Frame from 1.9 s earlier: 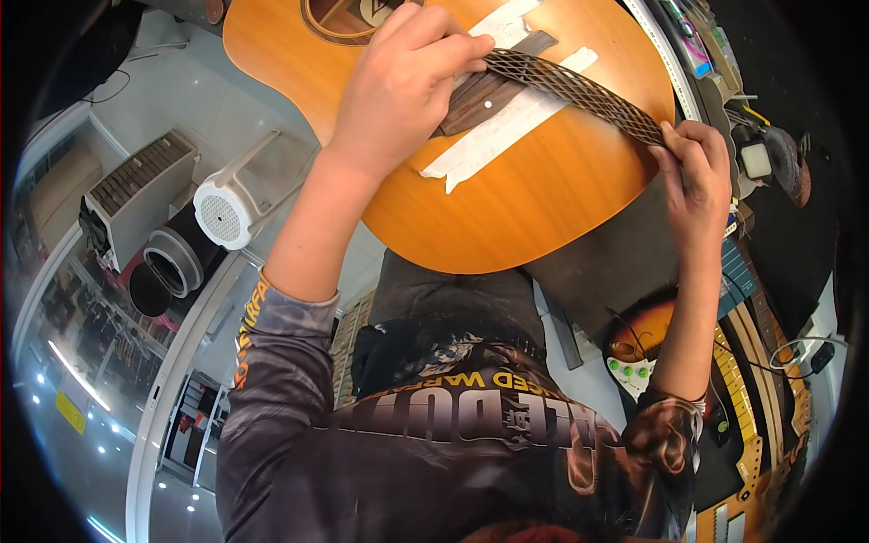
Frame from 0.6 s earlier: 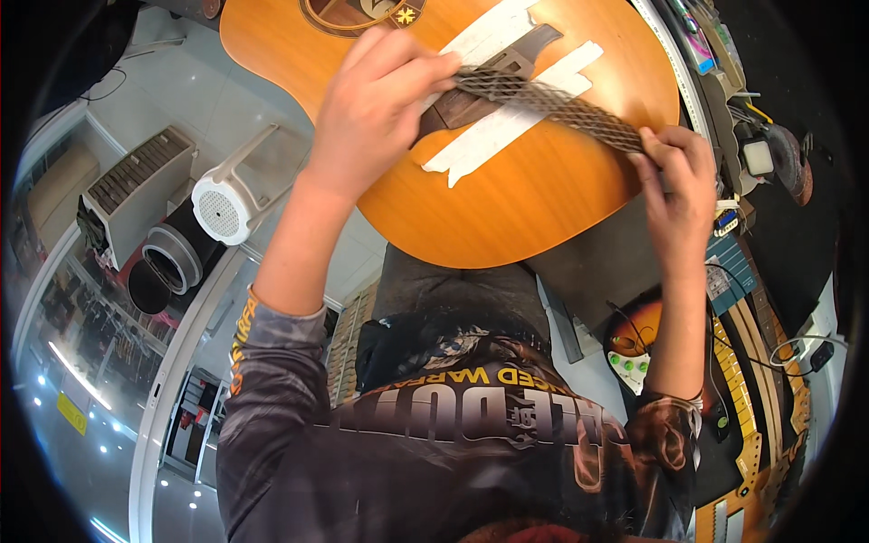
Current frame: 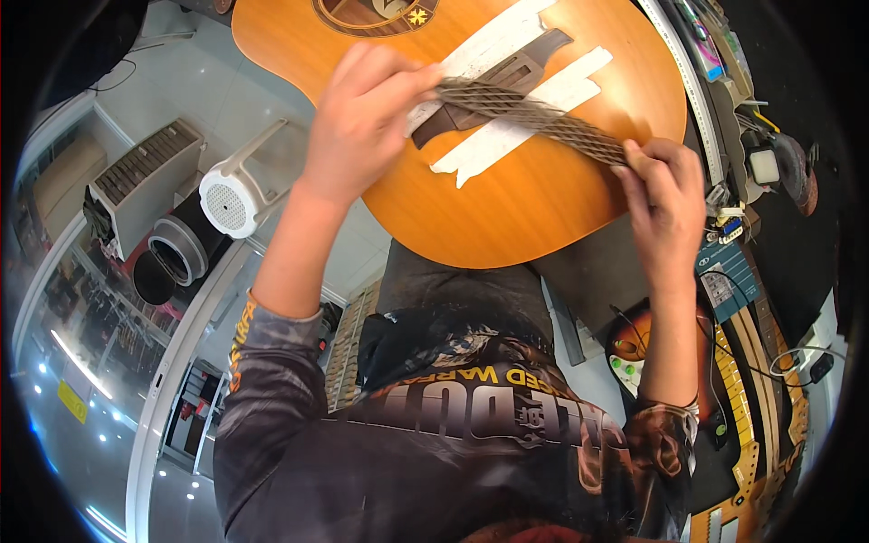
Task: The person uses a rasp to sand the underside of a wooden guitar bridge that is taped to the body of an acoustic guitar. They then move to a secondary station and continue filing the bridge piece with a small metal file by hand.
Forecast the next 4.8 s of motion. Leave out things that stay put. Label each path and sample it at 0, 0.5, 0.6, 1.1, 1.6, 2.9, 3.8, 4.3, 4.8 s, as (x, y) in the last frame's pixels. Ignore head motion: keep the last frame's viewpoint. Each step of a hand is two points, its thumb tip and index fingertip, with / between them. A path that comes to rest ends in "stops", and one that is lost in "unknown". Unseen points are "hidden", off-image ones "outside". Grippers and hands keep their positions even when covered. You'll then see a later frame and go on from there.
lattice saw rasp: (535, 114) (554, 124) (531, 126) (505, 122) (515, 146) (546, 128) (570, 119) (565, 133) (572, 132)
left hand: (418, 87)/(438, 71) (426, 95)/(455, 78) (410, 102)/(435, 85) (390, 82)/(411, 63) (405, 95)/(435, 83) (428, 100)/(443, 90) (477, 74)/(484, 57) (474, 71)/(487, 50) (482, 58)/(490, 45)
right hand: (624, 163)/(634, 147) (637, 176)/(646, 161) (622, 175)/(630, 159) (589, 183)/(598, 170) (587, 210)/(601, 200) (637, 173)/(643, 155) (635, 184)/(649, 169) (633, 227)/(641, 193) (628, 232)/(633, 202)

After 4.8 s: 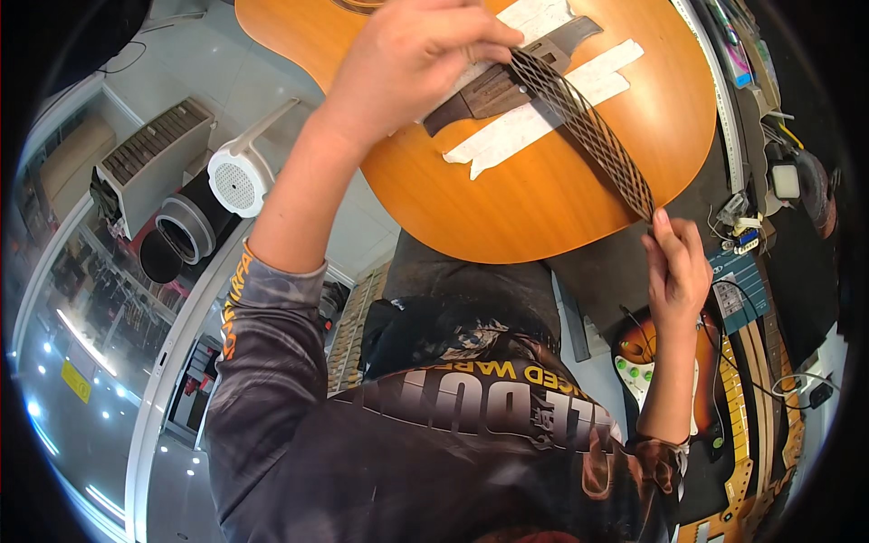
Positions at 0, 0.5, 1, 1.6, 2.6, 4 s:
lattice saw rasp: (592, 126) (581, 106) (604, 126) (633, 91) (646, 119) (692, 144)
white masking tape strip: (532, 18) (532, 18) (532, 18) (532, 18) (482, 47) (192, 182)
left hand: (498, 43)/(507, 28) (497, 12)/outside (530, 34)/(534, 24) outside outside outside
right hand: (643, 234)/(652, 204) (626, 220)/(637, 189) (639, 237)/(653, 210) (659, 228)/(682, 206) (668, 248)/(679, 223) (683, 274)/(697, 247)

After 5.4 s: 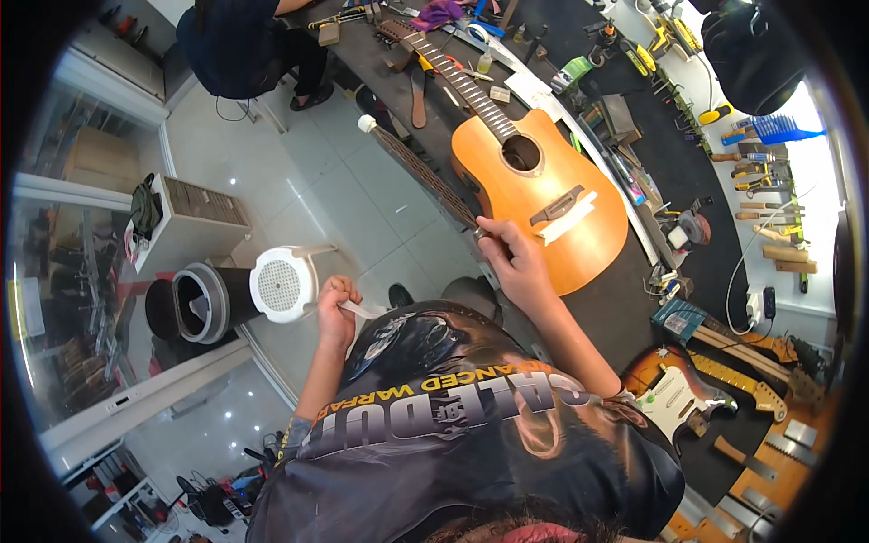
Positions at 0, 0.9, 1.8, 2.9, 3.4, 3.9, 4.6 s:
lattice saw rasp: (428, 179) (446, 85) (350, 106) (258, 167) (258, 180) (271, 186) (306, 208)
white masking tape strip: (360, 311) hidden (320, 248) (195, 289) (185, 294) hidden hidden
left hand: (344, 291)/(336, 291) (323, 228)/(328, 231) (318, 236)/(321, 237) (190, 286)/(190, 285) (187, 289)/(185, 288) (173, 295)/(177, 298) (198, 305)/(193, 303)
right hand: (481, 240)/(482, 221) (485, 136)/(484, 123) (406, 127)/(399, 119) (289, 197)/(289, 187) (288, 208)/(288, 197) (300, 217)/(300, 205) (333, 253)/(339, 237)

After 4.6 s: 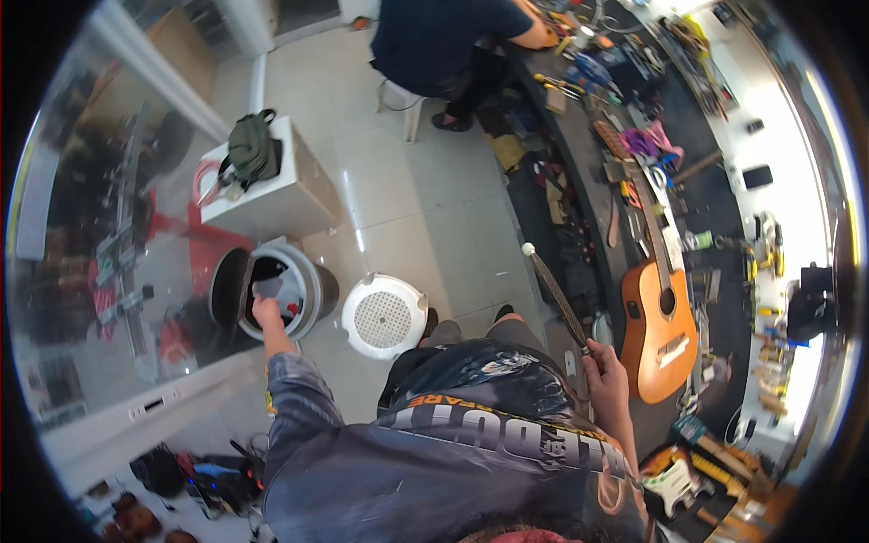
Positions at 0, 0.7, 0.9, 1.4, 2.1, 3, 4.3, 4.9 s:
lattice saw rasp: (558, 299) (612, 318) (637, 330) (667, 364) (661, 372) (660, 370) (662, 368) (670, 366)
left hand: (273, 295)/(262, 287) (515, 241)/(519, 236) (606, 264)/(615, 255) (664, 331)/(669, 328) (657, 340)/(666, 338) (656, 334)/(663, 335) (660, 335)/(667, 336) (668, 337)/(671, 336)
right hand: (587, 356)/(590, 342) (615, 373)/(624, 362) (635, 381)/(644, 371) (663, 406)/(671, 395) (654, 416)/(665, 401) (653, 414)/(662, 402) (656, 411)/(665, 399) (666, 405)/(673, 393)

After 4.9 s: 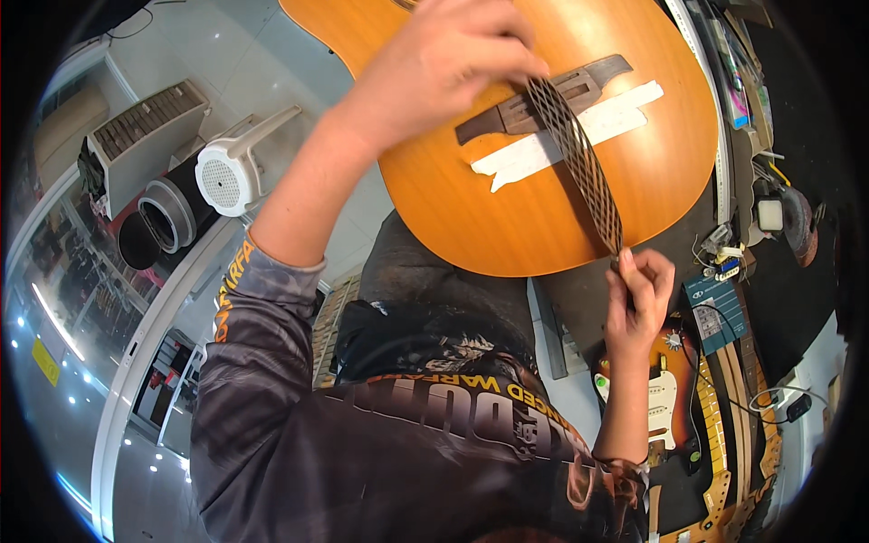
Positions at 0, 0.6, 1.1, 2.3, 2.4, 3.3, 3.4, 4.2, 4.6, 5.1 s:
lattice saw rasp: (582, 160) (579, 150) (601, 153) (611, 137) (616, 152) (612, 158) (612, 155) (610, 142) (615, 155) (604, 133)
left hand: (517, 67)/(533, 60) (517, 61)/(530, 54) (537, 55)/(550, 53) (553, 41)/(569, 40) (554, 55)/(568, 57) (560, 70)/(568, 54) (558, 70)/(566, 55) (557, 50)/(568, 37) (565, 67)/(570, 54) (548, 48)/(555, 34)
right hand: (610, 262)/(619, 243) (611, 259)/(621, 241) (630, 261)/(641, 242) (636, 243)/(650, 224) (638, 256)/(652, 239) (636, 266)/(649, 248) (638, 264)/(650, 246) (634, 253)/(647, 235) (635, 260)/(648, 241) (634, 243)/(646, 224)

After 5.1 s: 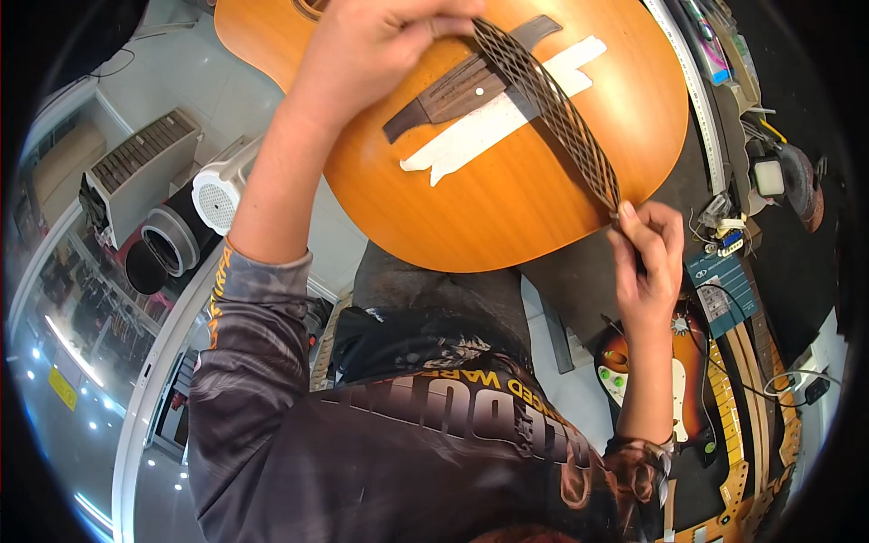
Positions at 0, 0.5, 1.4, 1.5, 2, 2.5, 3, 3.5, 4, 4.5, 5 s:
lattice saw rasp: (557, 109) (571, 115) (553, 115) (553, 116) (555, 128) (539, 134) (536, 122) (555, 137) (552, 111) (554, 104) (575, 135)
left hand: (475, 28)/(478, 12) (485, 31)/(489, 15) (471, 29)/(471, 13) (465, 25)/(465, 12) (471, 42)/(474, 26) (463, 50)/(465, 34) (455, 38)/(457, 22) (468, 45)/(471, 30) (472, 29)/(472, 13) (476, 26)/(476, 12) (495, 47)/(499, 34)
right hand: (616, 226)/(623, 204) (623, 233)/(631, 210) (610, 231)/(618, 207) (610, 235)/(617, 213) (613, 243)/(621, 221) (597, 250)/(604, 229) (593, 240)/(601, 217) (610, 252)/(619, 230) (611, 230)/(619, 205) (614, 229)/(621, 203) (625, 252)/(633, 230)

